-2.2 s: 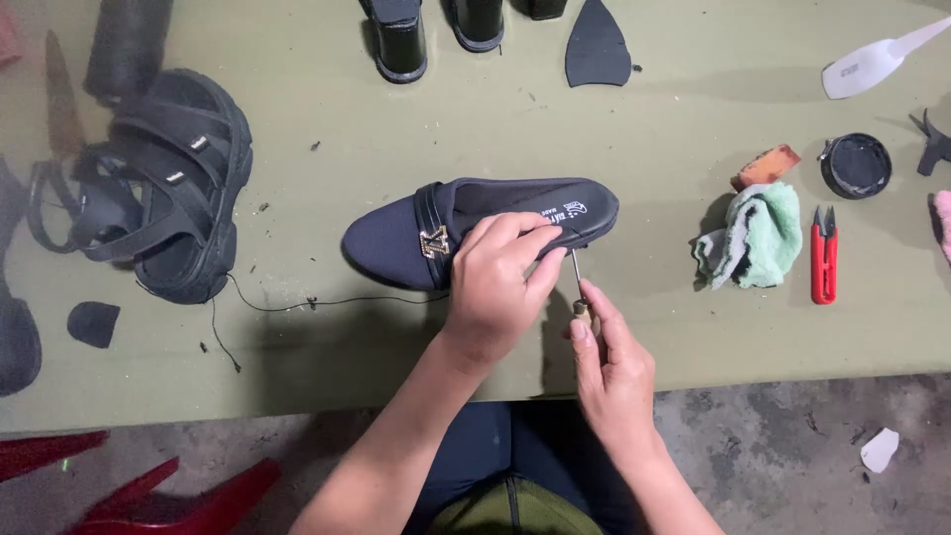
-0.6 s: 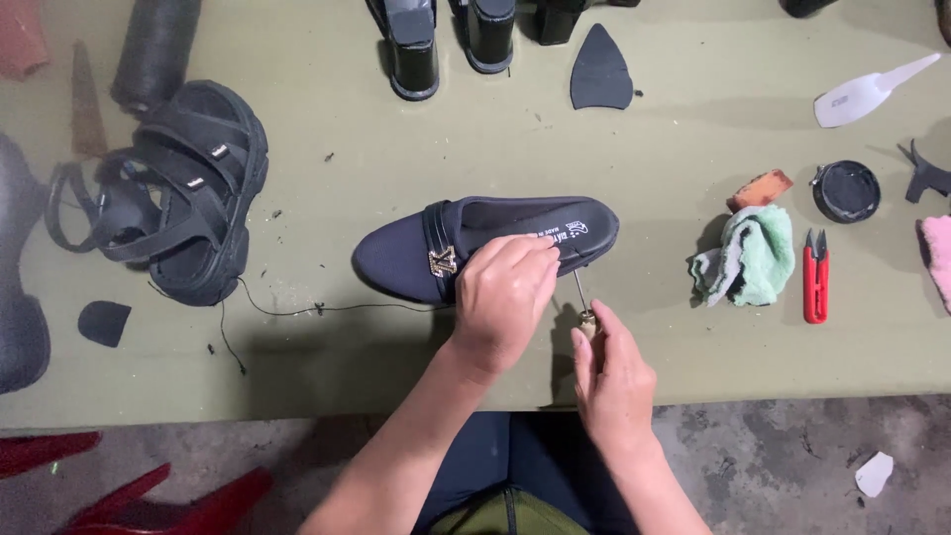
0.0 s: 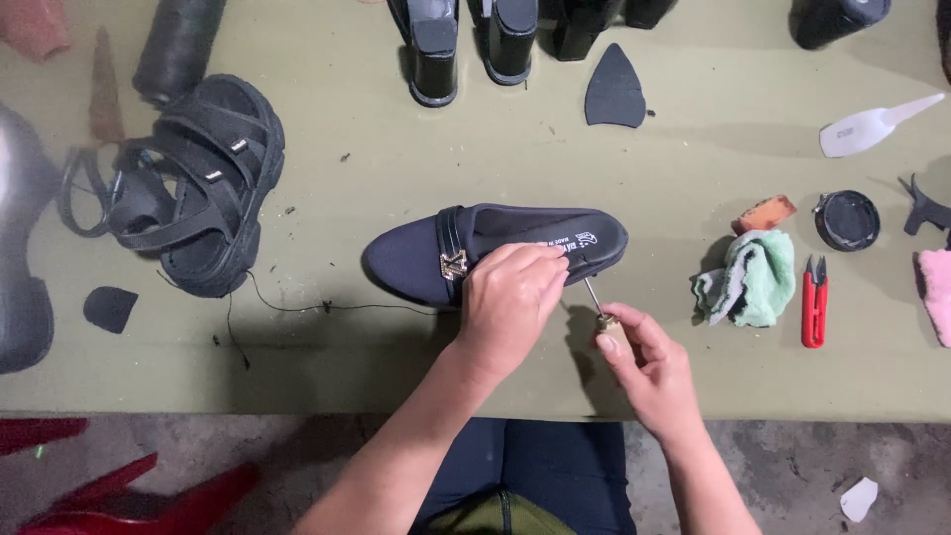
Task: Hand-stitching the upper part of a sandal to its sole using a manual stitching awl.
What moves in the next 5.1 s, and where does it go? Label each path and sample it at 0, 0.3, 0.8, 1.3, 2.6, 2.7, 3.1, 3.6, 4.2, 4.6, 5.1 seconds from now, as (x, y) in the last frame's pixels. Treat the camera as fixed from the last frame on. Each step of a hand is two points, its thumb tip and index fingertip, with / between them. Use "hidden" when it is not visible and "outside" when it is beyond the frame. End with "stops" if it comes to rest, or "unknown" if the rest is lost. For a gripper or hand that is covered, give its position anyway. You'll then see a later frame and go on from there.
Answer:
left hand: (567, 268)/(567, 264) (564, 272)/(568, 267) (571, 290)/(566, 268) (560, 272)/(567, 268) stops

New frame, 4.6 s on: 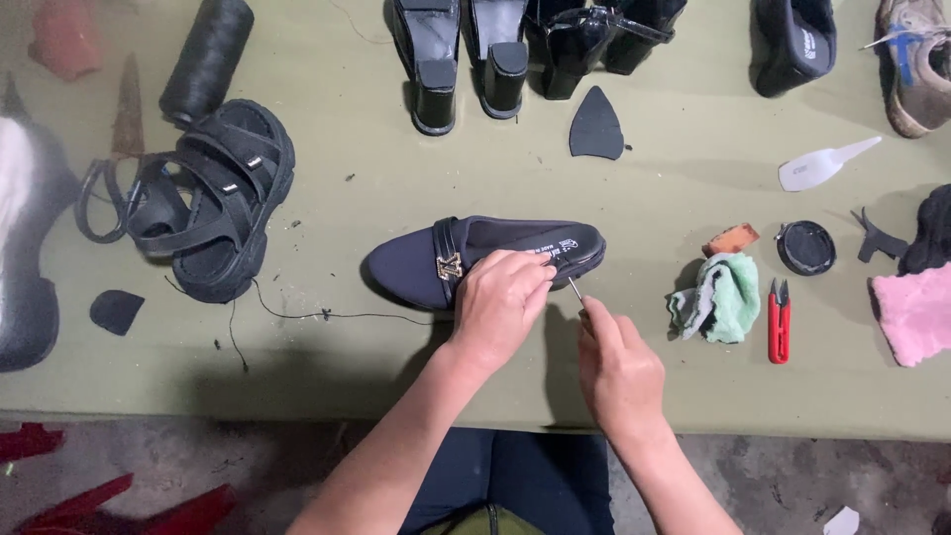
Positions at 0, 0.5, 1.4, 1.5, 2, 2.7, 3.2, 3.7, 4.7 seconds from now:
navy mule sandal with gold buckle: (481, 262) (481, 261) (478, 269) (478, 271) (486, 281) stops
wooden-handled stitching awl: (590, 322) (588, 319) (572, 323) (569, 327) (566, 339) (572, 345) (568, 345) stops
left hand: (548, 281)/(551, 279) (548, 281)/(550, 276) (545, 290)/(551, 286) (544, 294)/(551, 289) (548, 307)/(551, 302) (549, 309)/(551, 305) (547, 306)/(550, 304) (554, 311)/(552, 301) (545, 300)/(548, 302)
right hand: (590, 331)/(588, 302) (585, 325)/(584, 299) (568, 328)/(563, 305) (566, 333)/(555, 310) (566, 349)/(556, 326) (561, 355)/(574, 325) (566, 357)/(561, 329) (553, 359)/(571, 331) (558, 358)/(561, 338)

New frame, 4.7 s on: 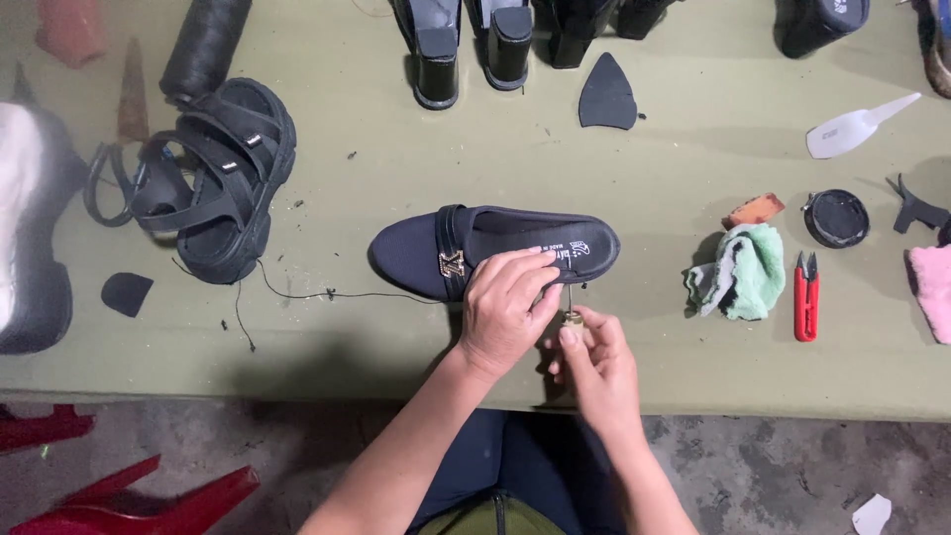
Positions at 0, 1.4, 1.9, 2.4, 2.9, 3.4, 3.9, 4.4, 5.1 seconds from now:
left hand: (551, 273)/(554, 274) (552, 287)/(557, 277) (554, 285)/(564, 271) (547, 243)/(558, 257) (538, 249)/(537, 265) (576, 266)/(568, 278) (558, 233)/(558, 248) (545, 282)/(551, 283) (554, 297)/(557, 287)
right hand: (566, 335)/(570, 315) (568, 339)/(590, 316) (573, 337)/(576, 313) stops

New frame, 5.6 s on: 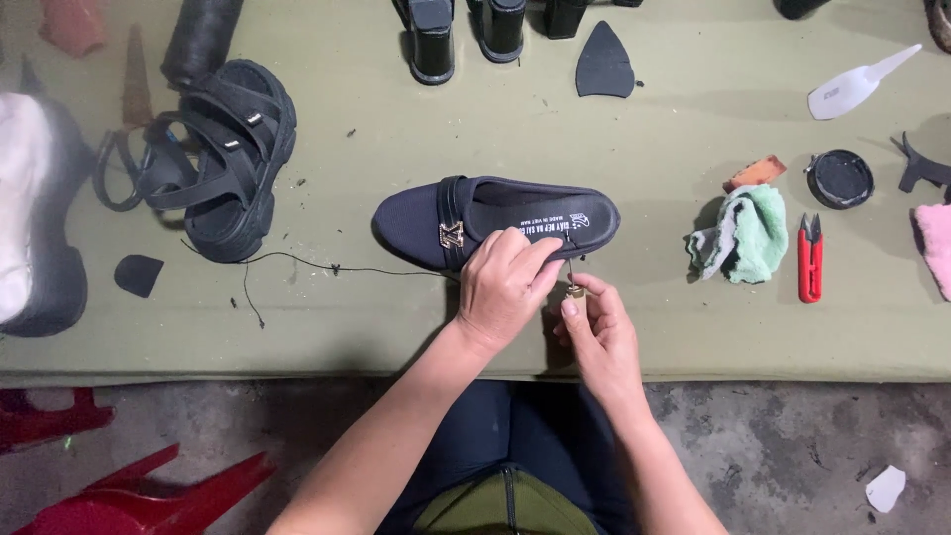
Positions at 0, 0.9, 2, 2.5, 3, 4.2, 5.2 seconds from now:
navy mule sandal with gold buckle: (490, 221) (495, 220) (495, 221) (494, 220) (495, 219) (495, 213) (496, 203)
left hand: (557, 253)/(555, 242) (551, 237)/(547, 247) (539, 252)/(550, 235) (541, 250)/(553, 253) (541, 254)/(558, 250) (561, 241)/(559, 227) (560, 221)/(556, 212)
right hand: (570, 303)/(574, 278) (574, 301)/(575, 277) (573, 301)/(575, 275) (575, 301)/(576, 276) (573, 301)/(574, 276) (579, 295)/(574, 272) (587, 293)/(570, 274)

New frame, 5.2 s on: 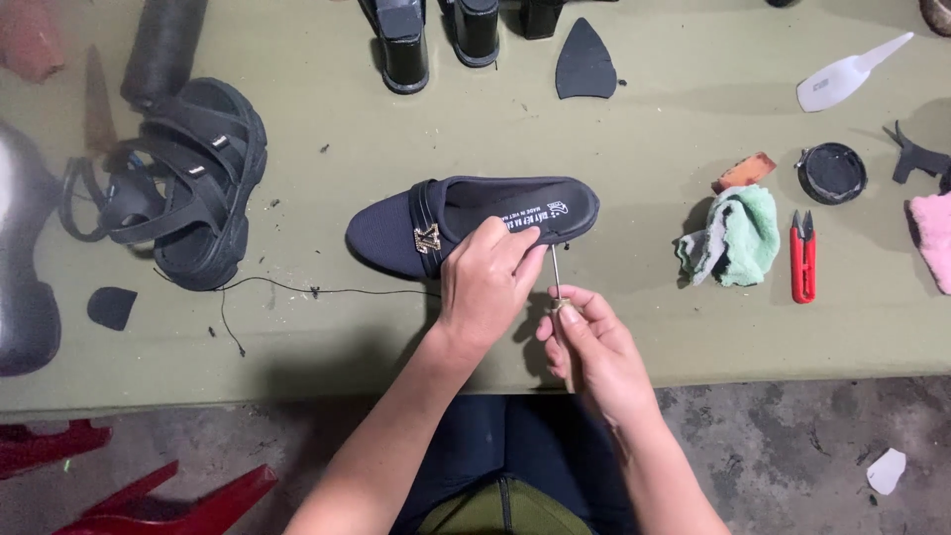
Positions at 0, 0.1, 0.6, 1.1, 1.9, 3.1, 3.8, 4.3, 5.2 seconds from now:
wooden-handled stitching awl: (563, 312) (563, 315) (569, 319) (568, 325) (570, 330) (530, 322) (563, 328) (557, 336) (581, 298)
left hand: (538, 241)/(533, 231) (538, 241)/(533, 232) (540, 252)/(534, 247) (535, 250)/(531, 248) (533, 250)/(528, 245) (528, 261)/(530, 246) (533, 258)/(534, 245) (537, 264)/(530, 254) (535, 218)/(538, 210)
right hand: (569, 312)/(552, 291) (569, 309)/(547, 291) (554, 329)/(568, 306) (571, 323)/(553, 304) (576, 329)/(558, 309) (537, 320)/(523, 304) (578, 328)/(565, 294) (569, 338)/(558, 306) (568, 305)/(582, 276)

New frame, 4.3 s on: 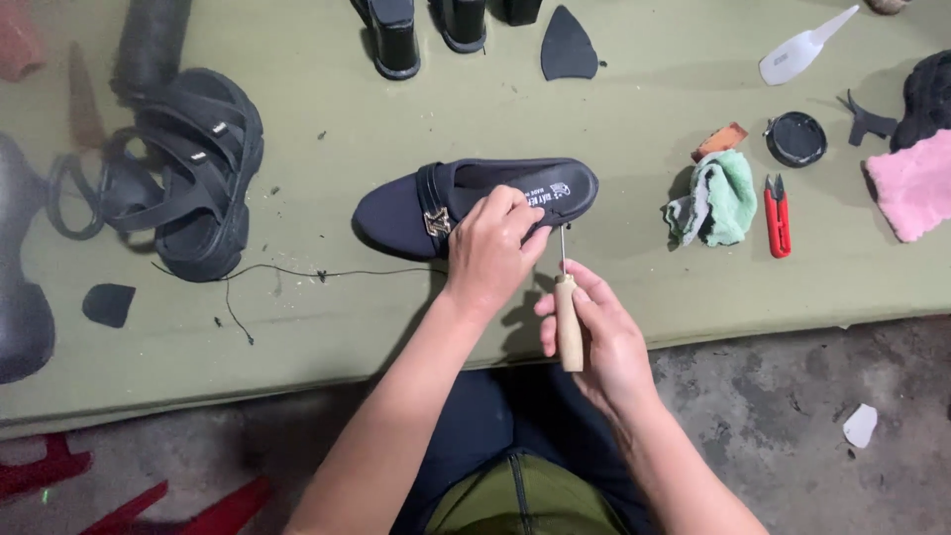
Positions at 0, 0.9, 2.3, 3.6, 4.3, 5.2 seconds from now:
navy mule sandal with gold buckle: (471, 207) (470, 182) (470, 183) (471, 186) (477, 202) (478, 200)
wooden-handled stitching awl: (566, 294) (585, 258) (578, 261) (588, 257) (601, 281) (604, 289)
left hand: (542, 229)/(535, 219) (539, 184)/(540, 178) (537, 182)/(543, 181) (536, 187)/(543, 182) (541, 222)/(540, 211) (541, 214)/(545, 210)
right hand: (578, 294)/(564, 267) (574, 265)/(584, 238) (589, 260)/(588, 238) (589, 252)/(591, 230) (603, 279)/(600, 258) (601, 303)/(605, 270)

